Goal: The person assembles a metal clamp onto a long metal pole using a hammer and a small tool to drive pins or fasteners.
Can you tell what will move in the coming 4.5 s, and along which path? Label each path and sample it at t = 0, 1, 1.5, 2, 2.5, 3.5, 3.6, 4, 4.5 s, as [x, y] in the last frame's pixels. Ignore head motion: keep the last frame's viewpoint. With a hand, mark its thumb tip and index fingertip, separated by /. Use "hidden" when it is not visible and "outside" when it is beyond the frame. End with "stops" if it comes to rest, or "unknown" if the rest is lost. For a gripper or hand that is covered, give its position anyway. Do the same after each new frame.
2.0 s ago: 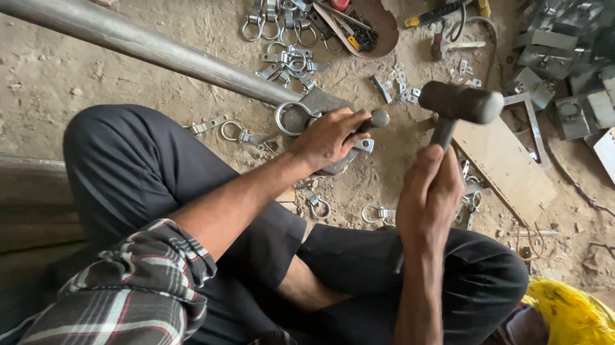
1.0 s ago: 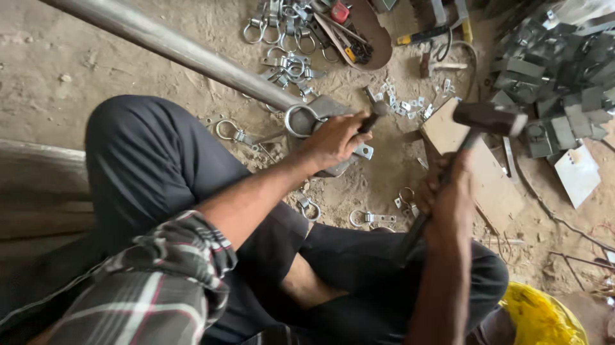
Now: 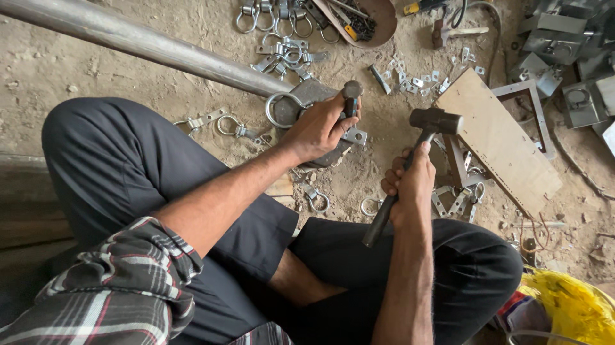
steel hammer: [422, 144] [395, 141] [426, 142] [431, 187] [426, 183] [399, 129] [442, 118] [475, 107] [402, 127]
steel chisel with blue paint: [351, 102] [361, 116] [370, 110] [348, 92] [355, 101] [362, 116] [364, 111] [359, 94] [340, 85]
left hand: [356, 119]/[355, 105] [364, 127]/[366, 107] [360, 124]/[364, 108] [355, 110]/[354, 98] [361, 118]/[357, 111] [367, 127]/[369, 106] [366, 127]/[368, 107] [359, 110]/[357, 103] [349, 101]/[346, 90]
right hand: [429, 143]/[405, 154] [392, 151]/[387, 170] [425, 153]/[408, 179] [439, 189]/[414, 202] [433, 186]/[409, 201] [400, 142]/[390, 169] [440, 144]/[417, 169] [462, 117]/[443, 134] [363, 138]/[385, 144]

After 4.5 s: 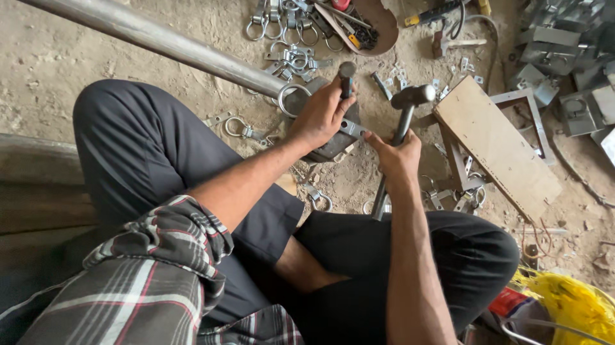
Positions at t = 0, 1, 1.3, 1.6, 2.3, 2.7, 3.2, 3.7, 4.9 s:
steel hammer: [404, 123] [404, 124] [402, 119] [401, 118] [430, 126] [535, 109] [428, 141] [425, 148] [406, 140]
steel chisel with blue paint: [346, 82] [347, 97] [347, 106] [350, 109] [362, 113] [365, 113] [356, 108] [350, 104] [369, 115]
metal ring clamp with flat strap: [324, 115] [324, 115] [323, 114] [323, 115] [312, 113] [311, 109] [314, 111] stops
left hand: [354, 96]/[352, 87] [358, 115]/[353, 99] [357, 120]/[354, 109] [358, 125]/[356, 112] [363, 128]/[362, 116] [360, 127]/[358, 117] [354, 123]/[355, 110] [359, 119]/[355, 109] [366, 129]/[365, 115]
right hand: [367, 134]/[388, 139] [371, 125]/[389, 137] [369, 125]/[386, 137] [368, 124]/[386, 138] [418, 144]/[408, 169] [433, 155]/[431, 169] [426, 160]/[400, 171] [402, 143]/[403, 153] [394, 157]/[390, 176]

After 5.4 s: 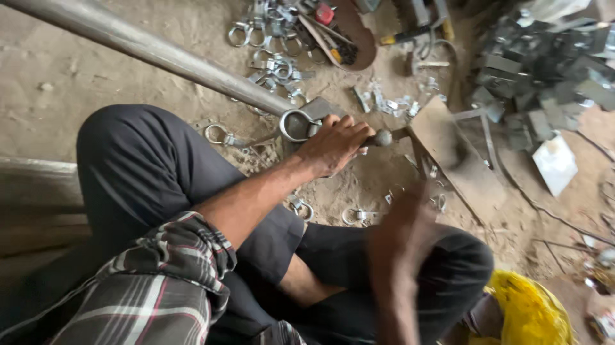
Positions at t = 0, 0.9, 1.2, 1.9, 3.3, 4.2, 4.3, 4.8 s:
steel hammer: [437, 163] [391, 171] [397, 166] [403, 164] [411, 160] [434, 141] [407, 150] [403, 145]
steel chisel with blue paint: [373, 140] [344, 114] [349, 118] [344, 123] [343, 119] [357, 125] [359, 129] [364, 123]
left hand: [362, 152]/[371, 136] [354, 130]/[351, 120] [355, 135]/[353, 124] [349, 146]/[351, 126] [352, 136]/[349, 125] [355, 139]/[351, 128] [357, 143]/[355, 129] [354, 145]/[355, 131]
right hand: [380, 183]/[386, 185] [377, 166]/[377, 172] [383, 164]/[378, 172] [385, 161]/[377, 169] [388, 158]/[379, 165] [411, 161]/[408, 176] [391, 167]/[390, 183] [394, 177]/[398, 178]

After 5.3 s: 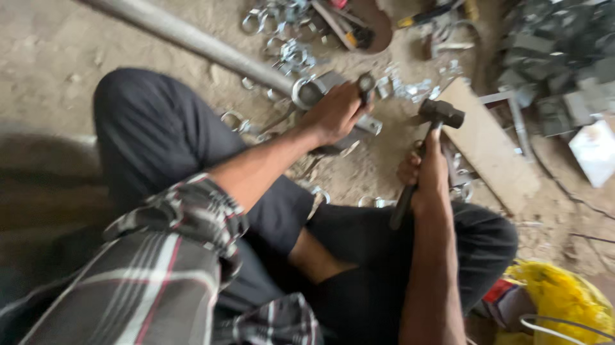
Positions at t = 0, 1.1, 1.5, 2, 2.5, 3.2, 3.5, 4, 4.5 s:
steel hammer: [433, 134] [358, 160] [343, 162] stops
steel chisel with blue paint: [365, 92] [273, 49] [277, 61] [276, 57] [268, 55] [258, 51] [258, 53] [255, 46] [254, 51]
metal ring clamp with flat strap: [332, 106] [343, 108] [343, 108] [347, 94] [333, 93] [334, 88] [338, 87] stops
left hand: [371, 107]/[364, 103] [281, 67]/[286, 77] [296, 79]/[287, 86] [304, 82]/[285, 78] [292, 83]/[281, 72] [290, 67]/[277, 69] [293, 71]/[275, 69] [293, 59]/[275, 65] [285, 63]/[273, 66]
right hand: [437, 131]/[418, 148] [361, 189]/[372, 156] [398, 145]/[397, 135] [391, 116]/[392, 114] [381, 120]/[380, 108] [388, 114]/[386, 111] [389, 112]/[389, 107] [395, 108]/[394, 103] [393, 107]/[394, 100]

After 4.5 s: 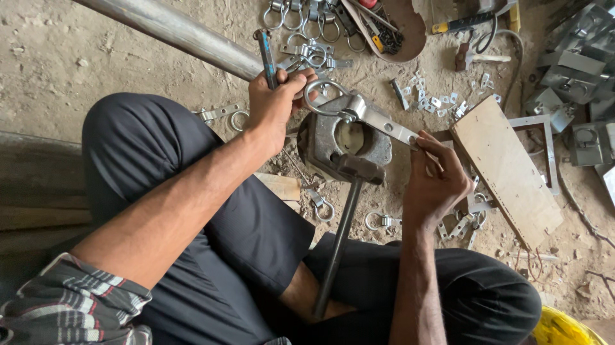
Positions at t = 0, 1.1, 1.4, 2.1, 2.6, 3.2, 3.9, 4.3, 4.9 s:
steel chisel with blue paint: [267, 61] [269, 64] [268, 66] [270, 70] [279, 73] [305, 78] [392, 104] [433, 133] [431, 139]
metal ring clamp with flat strap: [361, 110] [359, 110] [359, 110] [353, 121] [348, 123] [356, 129] [378, 138] [378, 138] [366, 129]
left hand: [302, 78]/[288, 81] [299, 83]/[287, 86] [299, 83]/[288, 87] [303, 84]/[293, 92] [299, 83]/[299, 99] [314, 82]/[304, 98] [405, 120]/[399, 114] [412, 151]/[423, 124] [374, 109]/[370, 90]
right hand: [420, 143]/[423, 136] [414, 145]/[420, 134] [412, 146]/[420, 136] [405, 150]/[410, 138] [396, 149]/[400, 138] [402, 153]/[405, 136] [418, 159]/[434, 138] [430, 135]/[452, 122] [441, 138]/[462, 127]

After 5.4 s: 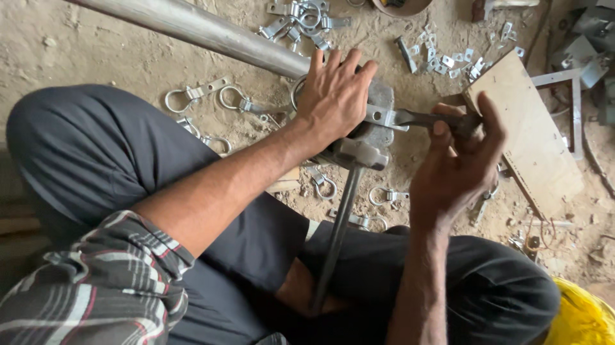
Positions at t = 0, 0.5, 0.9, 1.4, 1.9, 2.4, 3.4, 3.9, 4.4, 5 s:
steel hammer: [351, 189] [351, 189] [351, 189] [351, 189] [351, 189] [351, 189] [485, 171] outside [499, 231] [470, 147]
steel chisel with blue paint: [434, 121] [428, 120] [425, 122] [420, 118] [426, 117] [424, 118] [411, 112] [413, 112] [420, 91] [342, 65]
metal ring clamp with flat strap: [369, 113] [371, 111] [332, 101] [328, 102] [330, 102] [334, 108] [322, 104] [327, 103] [348, 110] [348, 120]
left hand: [364, 81]/[368, 62] [365, 77]/[368, 61] [379, 114]/[391, 110] [391, 117]/[384, 111] [420, 134]/[404, 125] [413, 130]/[414, 126] [403, 135]/[414, 119] [403, 132]/[415, 117] [417, 120]/[412, 105] [360, 92]/[354, 67]
right hand: [448, 118]/[486, 96] [438, 122]/[460, 106] [438, 118]/[461, 106] [438, 120]/[463, 102] [436, 116]/[459, 99] [459, 163]/[464, 153] [445, 221]/[457, 209] [476, 226]/[521, 213] [478, 261]/[452, 246] [425, 161]/[435, 166]

